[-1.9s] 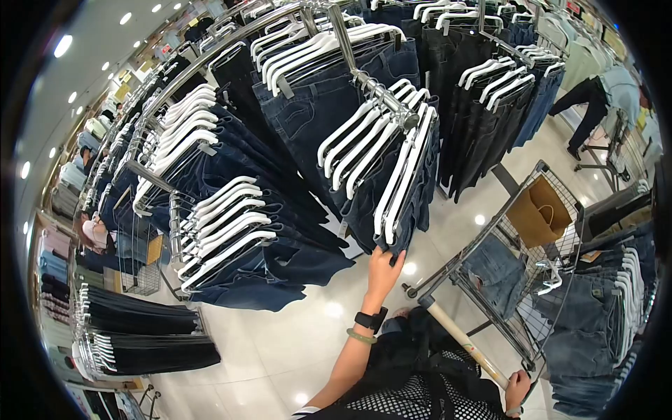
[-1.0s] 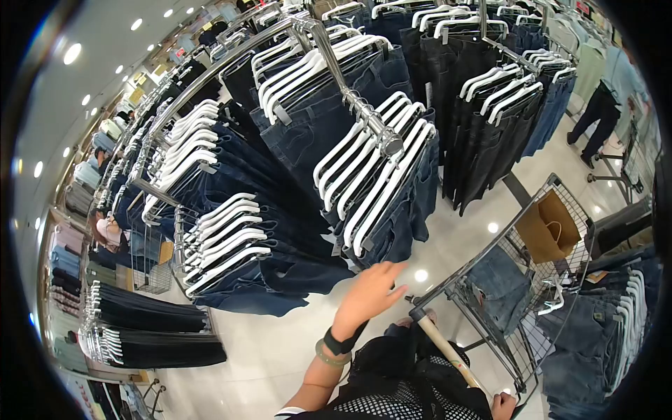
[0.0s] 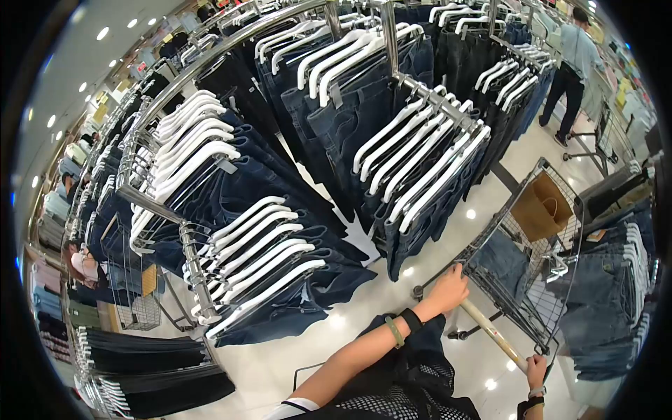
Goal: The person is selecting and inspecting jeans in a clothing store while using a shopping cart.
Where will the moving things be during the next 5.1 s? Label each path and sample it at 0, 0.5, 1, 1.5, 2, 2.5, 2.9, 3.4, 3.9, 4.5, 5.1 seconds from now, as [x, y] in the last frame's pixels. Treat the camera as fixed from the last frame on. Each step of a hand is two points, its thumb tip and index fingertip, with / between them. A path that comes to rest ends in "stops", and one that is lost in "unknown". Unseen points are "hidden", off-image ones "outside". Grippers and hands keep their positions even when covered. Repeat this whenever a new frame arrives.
metal shopping cart: [518, 257] [495, 276] [479, 290] [469, 301] [462, 300] stops
dark blue denim shorts: [292, 307] [292, 307] [292, 307] [292, 307] [292, 307] [292, 307] [300, 297] [307, 306] [304, 304] [294, 345] [308, 373]
white clip hanger: [265, 294] [265, 294] [265, 294] [265, 294] [265, 294] [265, 294] [261, 294] [271, 293] [227, 345] [226, 310] [245, 358]
left hand: [465, 288]/[460, 283] [424, 324]/[419, 318] [391, 354]/[388, 347] [372, 386]/[370, 378] [331, 385]/[327, 365] [230, 347]/[214, 338] [236, 347]/[229, 340] [242, 357]/[235, 347] [256, 361]/[255, 358] [255, 370]/[255, 367] [282, 379]/[282, 377]
right hand: [529, 360]/[530, 364] [502, 387]/[505, 392] [486, 407]/[487, 414] outside outside [435, 401]/[440, 396] [233, 374]/[218, 362] [216, 351]/[226, 351] [223, 380]/[224, 373] [286, 319]/[284, 305] [295, 364]/[307, 354]

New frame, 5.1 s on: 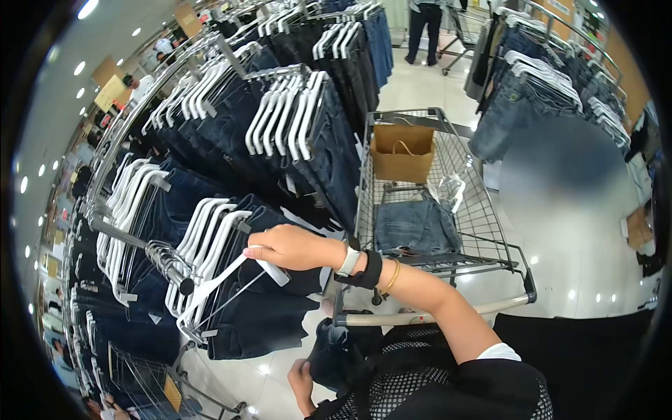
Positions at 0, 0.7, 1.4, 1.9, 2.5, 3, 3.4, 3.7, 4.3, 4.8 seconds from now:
dark blue denim shorts: [336, 357] [349, 348] [336, 357] [264, 385] [281, 278] [362, 250] [438, 357] [430, 323] [401, 289] [401, 290]
white clip hanger: [215, 283] [468, 155] [452, 186] stops
left hand: [306, 364]/[305, 363] [313, 364]/[312, 362] [300, 377]/[299, 375] outside [99, 307]/[103, 293] [50, 302]/[50, 270] outside [282, 336]/[280, 330] [351, 302]/[336, 287] [358, 304]/[350, 299]
right hand: [252, 255]/[264, 256] [489, 159]/[488, 170] [423, 201]/[422, 193] [329, 341]/[296, 320] [476, 140]/[453, 132] unknown

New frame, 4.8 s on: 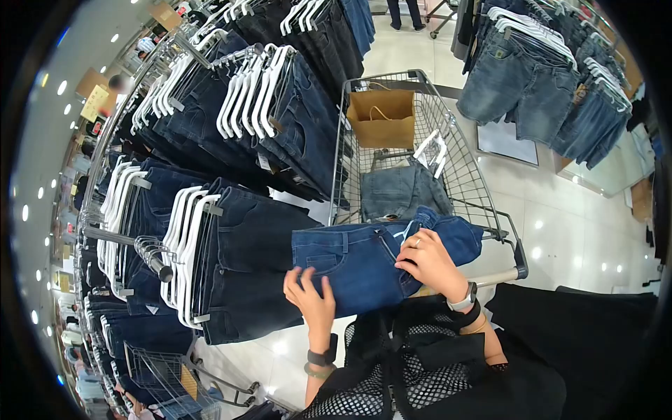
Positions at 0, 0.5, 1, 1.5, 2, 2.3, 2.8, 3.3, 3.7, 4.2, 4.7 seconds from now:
dark blue denim shorts: [378, 262] [377, 262] [383, 268] [377, 268] [385, 263] [376, 260] [380, 258] [376, 267] [371, 268] [386, 288] [392, 302]
left hand: [328, 280]/[319, 275] [397, 286]/[388, 294] [368, 261]/[370, 251] [392, 234]/[394, 240] [379, 256]/[367, 247] [406, 286]/[393, 283] [404, 283]/[393, 289] [321, 255]/[304, 222] [317, 253]/[318, 236] [322, 350]/[333, 349] [319, 402]/[334, 400]
right hand: [398, 268]/[401, 262] [390, 269]/[395, 261] [386, 236]/[390, 232] [385, 250]/[388, 247] [404, 285]/[409, 283] [401, 277]/[403, 271] [394, 225]/[397, 218] [418, 222]/[398, 199] [378, 237]/[386, 221] [401, 265]/[372, 257] [403, 324]/[369, 323]

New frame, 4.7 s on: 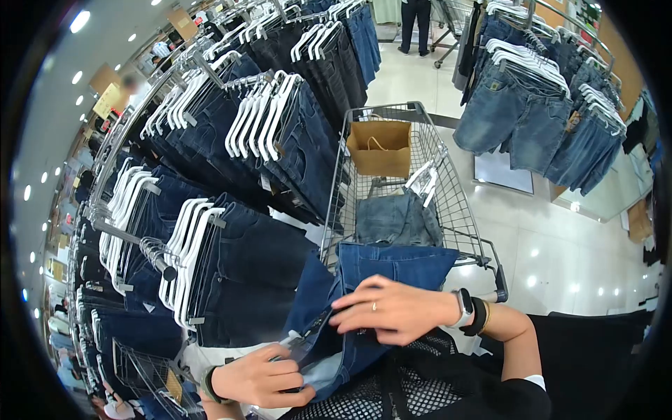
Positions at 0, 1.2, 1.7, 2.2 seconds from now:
dark blue denim shorts: [368, 310] [359, 198] [363, 353] [367, 359]
left hand: [297, 393]/[311, 391] [163, 173]/[161, 159] [251, 387]/[252, 386] [292, 402]/[294, 400]
right hand: [377, 332]/[346, 327] [549, 131]/[555, 113] outside/[503, 406] outside/[453, 418]

